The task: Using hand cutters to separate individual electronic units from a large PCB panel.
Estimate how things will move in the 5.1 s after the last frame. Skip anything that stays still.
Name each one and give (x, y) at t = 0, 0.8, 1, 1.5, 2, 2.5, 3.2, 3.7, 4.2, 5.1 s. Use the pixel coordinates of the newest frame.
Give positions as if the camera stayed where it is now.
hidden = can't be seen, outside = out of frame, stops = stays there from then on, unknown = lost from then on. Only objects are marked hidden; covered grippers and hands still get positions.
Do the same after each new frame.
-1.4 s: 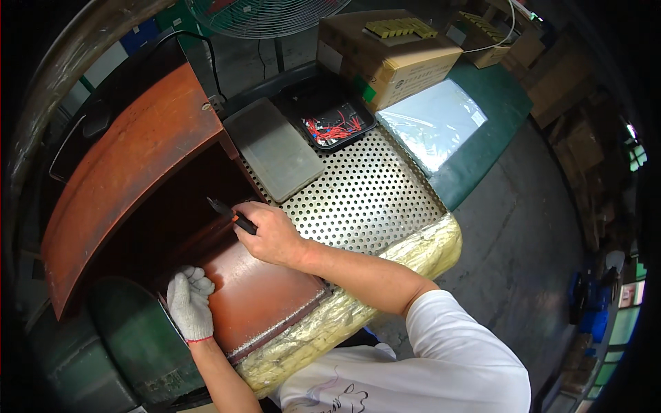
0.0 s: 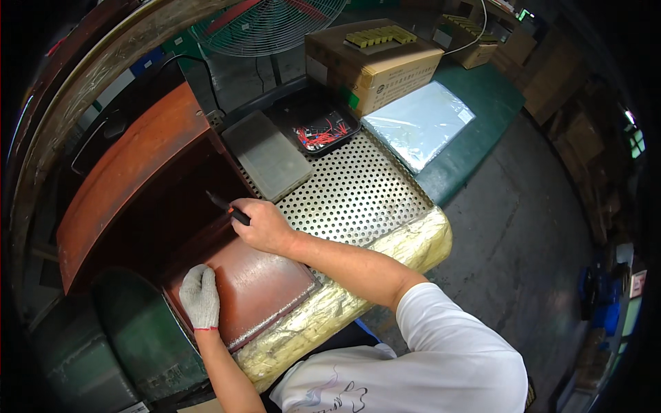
black-handled hand cutters: (229, 210) (241, 196) (241, 196) (241, 196) (238, 198) (238, 193) (238, 195) (239, 197) (246, 196) (233, 194)

